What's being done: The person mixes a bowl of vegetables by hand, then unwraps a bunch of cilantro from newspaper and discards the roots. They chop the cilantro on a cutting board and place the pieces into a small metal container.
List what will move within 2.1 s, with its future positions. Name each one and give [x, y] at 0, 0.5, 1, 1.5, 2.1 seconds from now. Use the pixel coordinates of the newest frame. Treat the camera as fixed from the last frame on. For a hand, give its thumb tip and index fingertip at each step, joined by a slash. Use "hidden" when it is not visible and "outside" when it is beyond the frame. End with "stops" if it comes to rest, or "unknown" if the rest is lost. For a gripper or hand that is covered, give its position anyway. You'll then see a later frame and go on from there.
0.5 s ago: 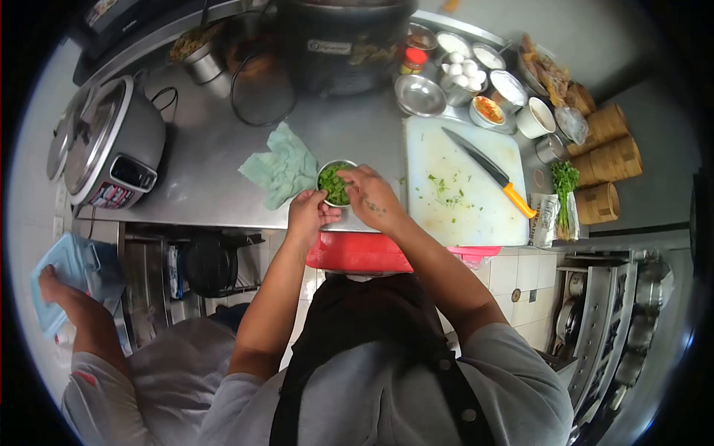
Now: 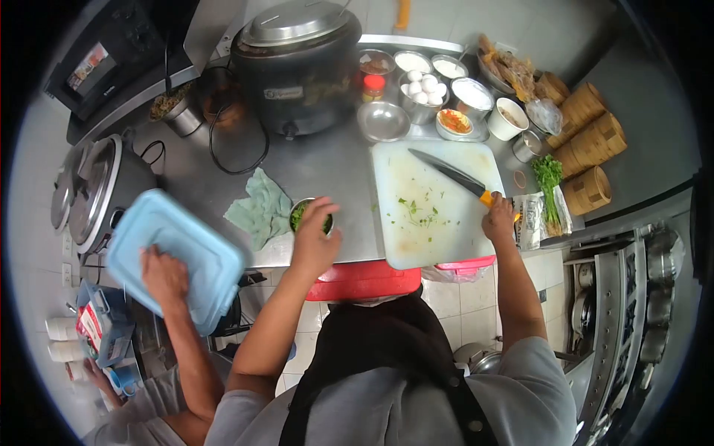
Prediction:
kitchen knife with orange handle: [462, 180] [467, 183] [471, 195] [470, 187] [470, 232]
left hand: [333, 222]/[329, 205] [372, 206]/[371, 201] [433, 238]/[434, 229] [444, 243]/[445, 235] [420, 235]/[403, 209]
right hand: [493, 210]/[495, 194] [482, 209]/[483, 195] [477, 208]/[472, 200] [475, 200]/[470, 190] [484, 258]/[485, 247]

